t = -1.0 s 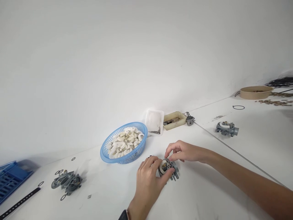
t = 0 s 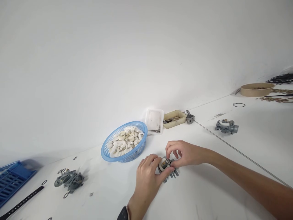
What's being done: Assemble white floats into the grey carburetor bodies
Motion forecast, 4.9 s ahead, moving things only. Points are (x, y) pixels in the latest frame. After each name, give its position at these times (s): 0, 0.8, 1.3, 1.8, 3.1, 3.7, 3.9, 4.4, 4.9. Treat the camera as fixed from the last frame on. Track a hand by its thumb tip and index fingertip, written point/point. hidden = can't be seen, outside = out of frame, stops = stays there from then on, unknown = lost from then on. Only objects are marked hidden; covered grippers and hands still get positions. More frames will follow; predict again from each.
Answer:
grey carburetor body with fitted white float: (167, 167) (167, 167) (167, 168) (169, 166) (222, 127) stops
grey carburetor body: (65, 178) (65, 178) (65, 178) (65, 178) (65, 178) (65, 178) (65, 178) (66, 182) (94, 143)
left hand: (172, 167)/(163, 163) (166, 169)/(160, 159) (153, 161)/(155, 158) (153, 162)/(155, 158) (165, 169)/(159, 167) (65, 160)/(62, 161) (65, 172)/(61, 171) (72, 167)/(68, 165) (105, 146)/(96, 135)
right hand: (172, 168)/(169, 163) (172, 171)/(164, 159) (170, 181)/(157, 165) (169, 176)/(157, 163) (202, 125)/(202, 114) (173, 158)/(168, 153) (173, 161)/(167, 158) (172, 159)/(167, 158) (173, 158)/(168, 155)

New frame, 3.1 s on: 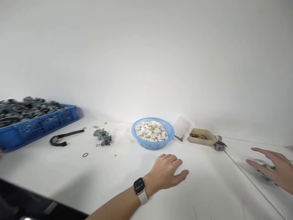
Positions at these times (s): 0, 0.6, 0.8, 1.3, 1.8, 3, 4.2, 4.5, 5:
grey carburetor body: (100, 134) (100, 134) (100, 134) (103, 135) (141, 119) (176, 174) (178, 174) (178, 175) (177, 171)
white plastic float: hidden hidden hidden hidden hidden hidden hidden (166, 132) (179, 153)
left hand: (187, 171)/(180, 167) (110, 120)/(107, 120) (103, 128)/(100, 126) (107, 128)/(105, 125) (143, 125)/(140, 114) (176, 185)/(177, 163) (172, 183)/(183, 167) (177, 184)/(181, 163) (175, 164)/(174, 149)
right hand: (237, 156)/(241, 146) (194, 167)/(190, 160) (195, 169)/(189, 164) (196, 168)/(191, 164) (195, 167)/(191, 162) (193, 150)/(191, 148) (158, 131)/(160, 128) (166, 133)/(163, 128) (182, 160)/(178, 154)

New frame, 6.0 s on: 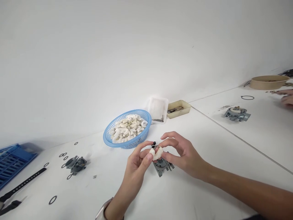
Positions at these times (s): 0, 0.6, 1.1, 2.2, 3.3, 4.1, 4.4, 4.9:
white plastic float: (156, 153) (158, 155) (159, 159) (162, 161) (161, 160) stops
small metal hinge pin: hidden hidden hidden hidden hidden (167, 144) (163, 152) (163, 152)
left hand: (152, 152)/(154, 144) (161, 159)/(158, 147) (164, 160)/(163, 154) (169, 170)/(163, 159) (170, 172)/(161, 153) (165, 166)/(161, 157) (163, 163)/(161, 157) (162, 164)/(161, 156)
right hand: (162, 153)/(161, 143) (169, 136)/(167, 129) (168, 137)/(165, 132) (158, 122)/(158, 119) (157, 120)/(158, 117) (165, 145)/(168, 145) (162, 150)/(164, 149) (162, 150)/(164, 150)

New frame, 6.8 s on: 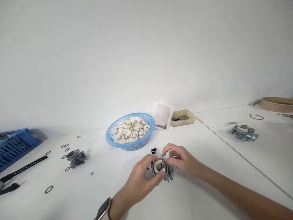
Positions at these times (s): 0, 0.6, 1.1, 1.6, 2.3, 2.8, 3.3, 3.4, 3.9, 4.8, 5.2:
right hand: (167, 162)/(164, 159) (169, 171)/(161, 163) (170, 171)/(161, 164) (169, 170)/(161, 165) (168, 173)/(160, 168) stops

